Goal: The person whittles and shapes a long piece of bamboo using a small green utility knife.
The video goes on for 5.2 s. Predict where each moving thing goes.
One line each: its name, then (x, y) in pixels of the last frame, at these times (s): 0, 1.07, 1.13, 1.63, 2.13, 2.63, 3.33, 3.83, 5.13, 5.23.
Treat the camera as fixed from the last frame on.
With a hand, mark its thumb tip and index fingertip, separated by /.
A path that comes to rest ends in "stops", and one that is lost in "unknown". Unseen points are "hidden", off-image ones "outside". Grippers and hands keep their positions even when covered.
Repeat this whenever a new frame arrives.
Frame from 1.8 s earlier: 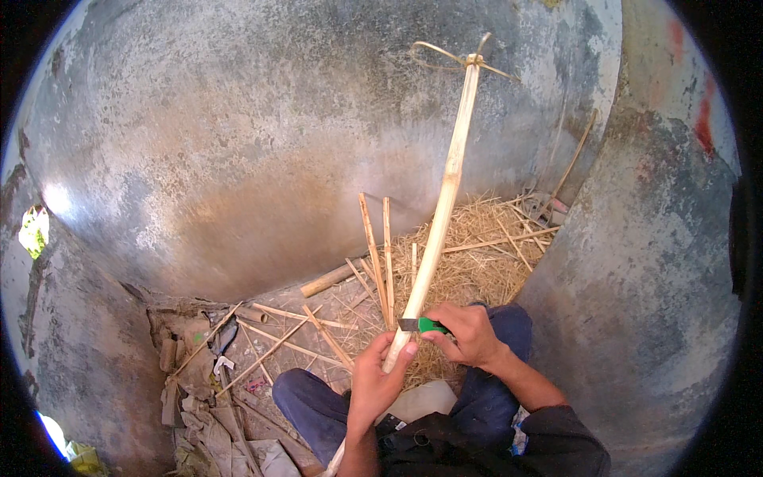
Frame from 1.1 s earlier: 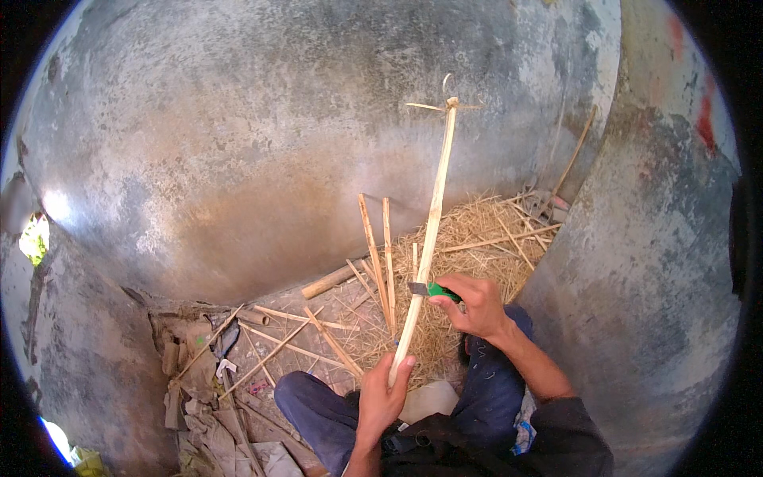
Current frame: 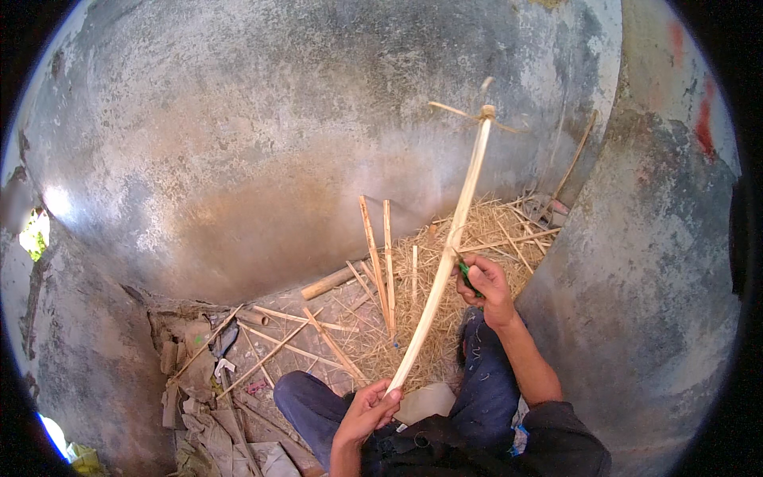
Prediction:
long bamboo piece with tied end: (434, 301) (419, 300) (419, 300) (422, 308) (394, 299) (406, 284) (409, 281) (419, 305) stops
small green utility knife: (465, 272) (459, 268) (459, 269) (464, 288) (455, 284) (421, 325) (411, 334) (459, 253) (468, 265) (467, 267)
left hand: (399, 390)/(404, 393) (382, 387)/(374, 388) (382, 387)/(373, 388) (372, 397)/(373, 405) (371, 380)/(370, 383) (398, 353)/(388, 350) (400, 346)/(397, 348) (399, 372)/(394, 379) (390, 382)/(380, 383) (389, 383)/(379, 384)
right hand: (472, 268)/(453, 274) (442, 273)/(440, 265) (443, 274)/(441, 265) (447, 297)/(443, 292) (444, 295)/(451, 270) (417, 335)/(420, 320) (409, 344)/(414, 327) (451, 263)/(457, 253) (458, 266)/(463, 247) (455, 269)/(459, 255)

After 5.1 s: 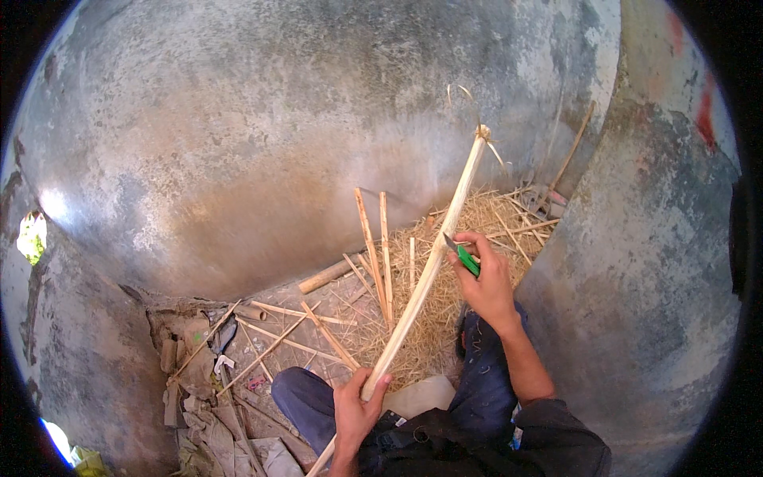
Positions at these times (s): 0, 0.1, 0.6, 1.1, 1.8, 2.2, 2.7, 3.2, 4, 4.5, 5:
long bamboo piece with tied end: (418, 295) (418, 296) (433, 298) (394, 290) (420, 283) (413, 279) (416, 267) (417, 276) (410, 277) (412, 274) (414, 280)
small green utility knife: (465, 256) (464, 259) (472, 257) (471, 268) (451, 280) (438, 299) (417, 324) (432, 291) (431, 313) (414, 331) (437, 284)
left hand: (387, 376)/(378, 378) (386, 377)/(377, 379) (390, 384)/(386, 388) (383, 372)/(387, 373) (399, 365)/(403, 360) (397, 357)/(395, 350) (403, 347)/(395, 336) (400, 354)/(398, 351) (400, 362)/(387, 356) (401, 348)/(390, 344) (398, 360)/(389, 360)
right hand: (454, 258)/(459, 239) (451, 261)/(455, 247) (457, 261)/(452, 254) (454, 271)/(450, 257) (420, 293)/(412, 267) (432, 308)/(432, 292) (414, 336)/(420, 318) (432, 295)/(439, 280) (428, 323)/(433, 307) (412, 341)/(420, 324) (434, 289)/(443, 276)

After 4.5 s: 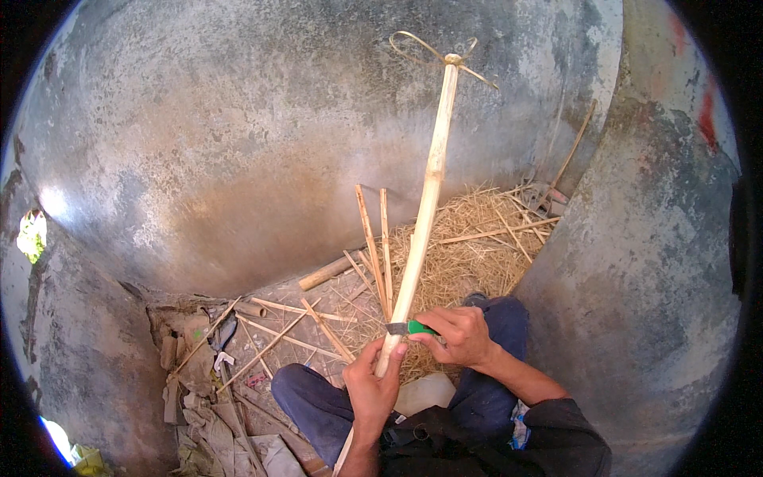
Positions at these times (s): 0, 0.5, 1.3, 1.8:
long bamboo piece with tied end: (412, 271) (415, 277) (403, 283) (409, 293)
small green utility knife: (415, 328) (438, 281) (483, 265) (451, 244)
left hand: (401, 345)/(391, 341) (398, 357)/(389, 357) (385, 363)/(379, 364) (383, 371)/(373, 373)
right hand: (412, 338)/(420, 321) (435, 286)/(444, 273) (460, 260)/(463, 254) (439, 247)/(439, 238)

